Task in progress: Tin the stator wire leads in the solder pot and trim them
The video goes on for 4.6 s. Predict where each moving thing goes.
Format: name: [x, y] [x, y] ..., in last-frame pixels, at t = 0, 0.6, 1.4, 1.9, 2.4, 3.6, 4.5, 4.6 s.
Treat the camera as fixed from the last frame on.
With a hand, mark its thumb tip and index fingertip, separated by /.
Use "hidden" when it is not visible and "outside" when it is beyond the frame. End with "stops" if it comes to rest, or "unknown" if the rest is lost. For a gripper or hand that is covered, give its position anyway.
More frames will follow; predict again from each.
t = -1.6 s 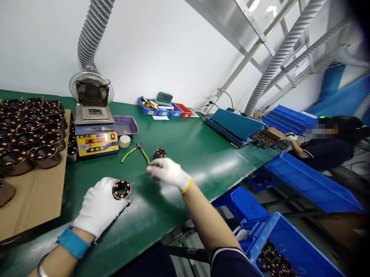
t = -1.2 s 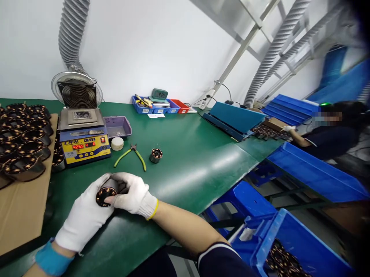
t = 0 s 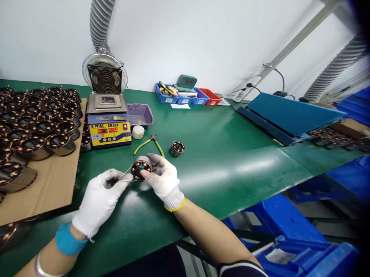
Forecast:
copper-wound stator: [141, 168] [131, 152] [101, 73] [96, 82] [96, 78] [101, 94] [98, 92] [99, 92]
left hand: [132, 177]/[125, 182] [118, 174]/[114, 169] [111, 170]/[113, 164] [119, 177]/[122, 173] [115, 175]/[118, 168] [68, 158]/[40, 143] [54, 154]/[31, 153] [55, 156]/[33, 156]
right hand: [140, 171]/[147, 156] [129, 155]/[137, 141] [95, 82]/[104, 75] [95, 91]/[102, 83] [93, 85]/[101, 79] [100, 101]/[103, 84] [96, 97]/[100, 84] [95, 97]/[100, 84]

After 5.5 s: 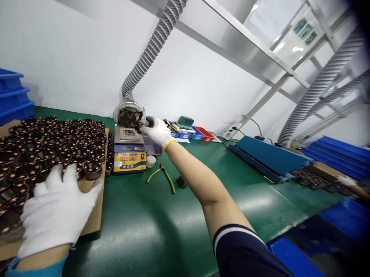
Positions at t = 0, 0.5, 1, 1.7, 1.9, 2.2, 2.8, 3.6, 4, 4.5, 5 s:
copper-wound stator: [143, 125] [204, 182] [194, 184] stops
copper-wound stator: hidden hidden [139, 207] [147, 206] [148, 199] [158, 187] [154, 194] [143, 130] [130, 167] [141, 131] [131, 120]
right hand: [142, 129]/[145, 120] [204, 182]/[199, 180] [156, 202]/[143, 189] [150, 212]/[149, 191] [152, 206]/[154, 186] [158, 195]/[162, 176] [156, 203]/[159, 182] [139, 136]/[144, 123] [127, 178]/[132, 154] [137, 135]/[142, 121] [131, 128]/[133, 120]

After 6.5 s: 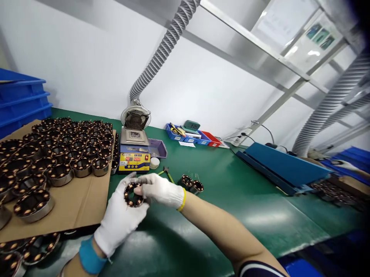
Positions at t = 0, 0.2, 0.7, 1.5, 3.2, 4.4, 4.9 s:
copper-wound stator: [134, 195] [144, 142] [141, 127] [142, 124] [210, 193] stops
copper-wound stator: [100, 166] [100, 166] [100, 166] [100, 166] [142, 192] [159, 189] [155, 193]
left hand: [146, 194]/[135, 173] [120, 177]/[105, 161] [112, 176]/[104, 160] [111, 174]/[101, 163] [153, 201]/[146, 196] [142, 206]/[134, 209] [145, 186]/[137, 190]
right hand: [133, 186]/[130, 185] [142, 146]/[144, 137] [139, 131]/[141, 124] [139, 128]/[141, 122] [215, 193]/[212, 192] [159, 198]/[164, 176] [157, 200]/[159, 180]

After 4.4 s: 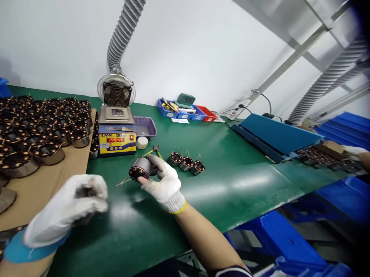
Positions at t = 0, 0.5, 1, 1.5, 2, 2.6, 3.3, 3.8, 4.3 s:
copper-wound stator: [140, 170] [136, 174] [143, 170] [140, 172] [140, 135] [117, 97] [117, 92] [95, 161] [110, 138]
left hand: [112, 192]/[106, 196] [115, 170]/[110, 175] unknown
right hand: [137, 180]/[144, 156] [134, 183]/[140, 160] [140, 178]/[145, 156] [137, 182]/[142, 159] [136, 137]/[144, 123] [116, 106]/[118, 96] [114, 101]/[119, 90] [91, 170]/[103, 146] [108, 141]/[111, 126]

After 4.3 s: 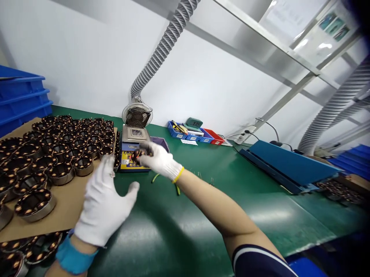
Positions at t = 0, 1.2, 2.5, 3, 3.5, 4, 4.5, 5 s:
copper-wound stator: [140, 156] [141, 124] [156, 131] [237, 196] [221, 197] stops
copper-wound stator: [83, 165] hidden hidden [147, 207] [147, 208] [152, 205] [164, 194] [164, 197]
left hand: [133, 180]/[111, 156] [109, 171]/[89, 159] unknown
right hand: [137, 159]/[138, 146] [138, 126]/[141, 117] [158, 132]/[157, 123] [236, 196]/[228, 194] [198, 199]/[193, 191] [158, 213]/[158, 190] [169, 201]/[170, 182] [169, 203]/[170, 183]

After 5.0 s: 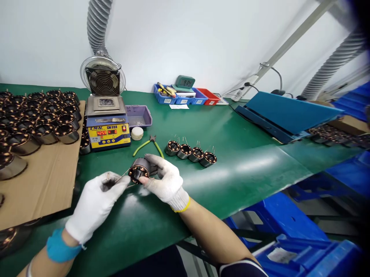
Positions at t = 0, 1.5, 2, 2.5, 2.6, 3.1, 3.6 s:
copper-wound stator: [139, 171] [97, 85] [99, 81] [86, 174] [92, 176] [112, 88] [108, 94]
left hand: [128, 179]/[121, 186] [131, 199]/[137, 181] [124, 183]/[118, 164] [101, 174]/[93, 162] [107, 178]/[99, 160] [36, 157]/outside [41, 154]/[14, 146]
right hand: [137, 179]/[143, 157] [97, 94]/[102, 87] [92, 90]/[102, 84] [80, 182]/[88, 168] [86, 176]/[93, 170] [106, 94]/[111, 83] [104, 98]/[109, 89]

